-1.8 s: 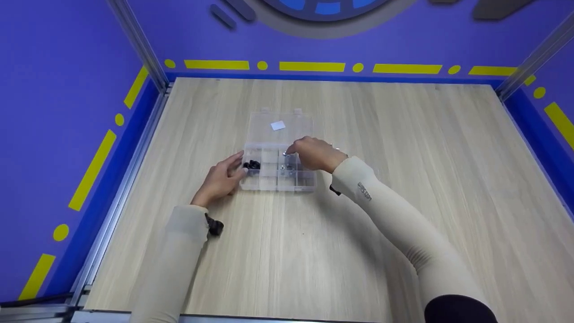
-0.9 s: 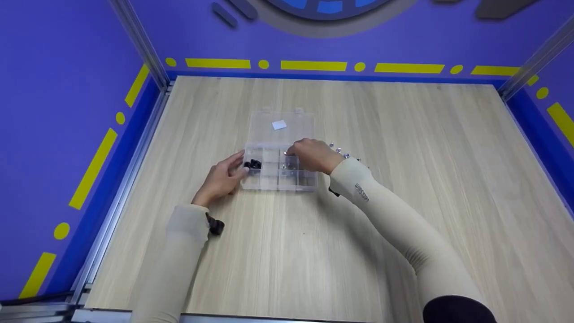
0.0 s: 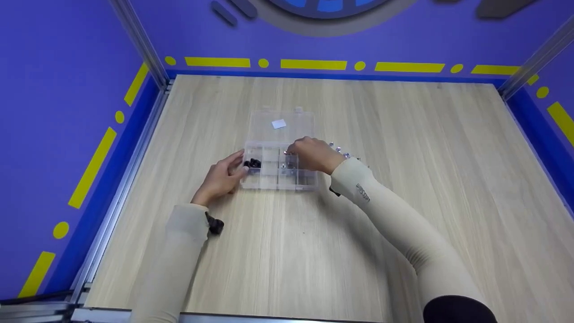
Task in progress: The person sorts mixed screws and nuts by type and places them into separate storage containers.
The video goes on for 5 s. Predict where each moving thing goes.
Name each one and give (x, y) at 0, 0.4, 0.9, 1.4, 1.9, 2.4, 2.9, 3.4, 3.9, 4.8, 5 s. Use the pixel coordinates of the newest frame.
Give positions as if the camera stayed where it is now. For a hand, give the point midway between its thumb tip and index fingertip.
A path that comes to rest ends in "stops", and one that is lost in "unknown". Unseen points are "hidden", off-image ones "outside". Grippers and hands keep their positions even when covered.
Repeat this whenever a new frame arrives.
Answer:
small silver nut: (331, 144) hidden hidden hidden (331, 144) (330, 144) (330, 144) (332, 142) (325, 137) (294, 138) (289, 140)
right hand: (295, 161) (301, 150) (318, 132) (330, 140) (335, 146) (335, 149) (335, 148) (338, 148) (329, 142) (299, 142) (296, 144)

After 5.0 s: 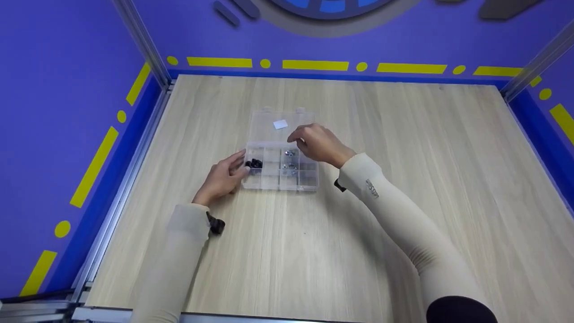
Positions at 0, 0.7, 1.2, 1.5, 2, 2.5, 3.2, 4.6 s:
small silver nut: (291, 141) (288, 151) (289, 151) (290, 151) (291, 152) (296, 152) stops
right hand: (297, 145) (297, 154) (298, 157) (298, 162) (297, 161) (299, 156) (329, 137) (354, 162)

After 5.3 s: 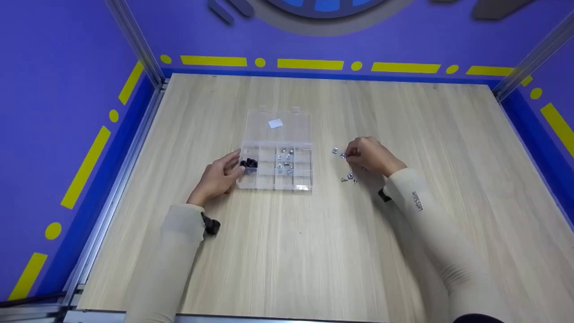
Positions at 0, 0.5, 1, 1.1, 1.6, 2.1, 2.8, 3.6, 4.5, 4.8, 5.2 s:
silver flange nut: (347, 158) (348, 155) (348, 150) (347, 148) (338, 145) (323, 141) (297, 141) (267, 159) (264, 164) stops
right hand: (349, 161) (351, 159) (350, 153) (349, 153) (341, 149) (326, 144) (297, 143) (276, 161) (276, 173) stops

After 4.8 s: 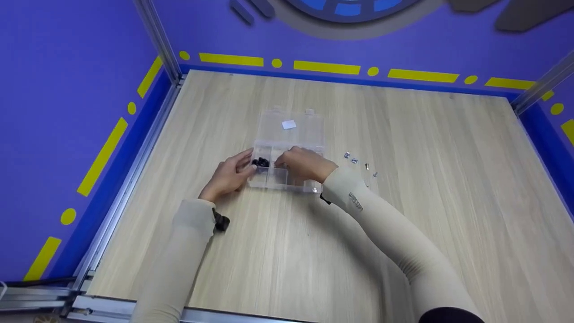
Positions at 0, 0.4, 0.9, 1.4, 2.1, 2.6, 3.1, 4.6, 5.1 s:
silver flange nut: (354, 161) (354, 161) hidden hidden (354, 159) (353, 159) (352, 159) (345, 144) (333, 139)
right hand: (286, 173) (287, 172) (310, 151) (345, 152) (356, 163) (355, 165) (354, 164) (347, 148) (331, 138)

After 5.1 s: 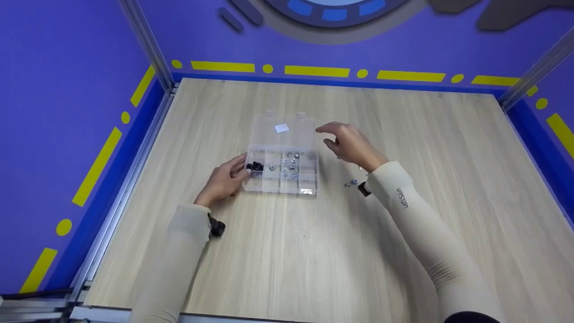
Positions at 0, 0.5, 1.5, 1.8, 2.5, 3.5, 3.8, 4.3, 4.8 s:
silver flange nut: (325, 141) (299, 148) (269, 165) (268, 167) stops
right hand: (323, 140) (297, 149) (277, 169) (278, 173) (277, 174) (328, 159) (343, 172) (353, 185) (354, 186)

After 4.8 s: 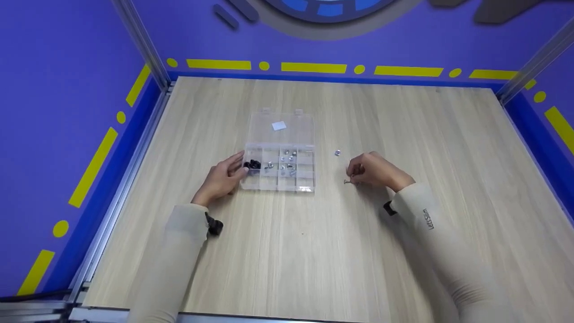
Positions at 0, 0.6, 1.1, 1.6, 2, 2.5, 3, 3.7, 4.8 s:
silver flange nut: (351, 177) (351, 177) (350, 176) (340, 165) (325, 161) (304, 160) (290, 158) (279, 159) (270, 164)
right hand: (352, 183) (353, 183) (352, 180) (344, 170) (328, 165) (309, 164) (295, 162) (283, 162) (278, 166)

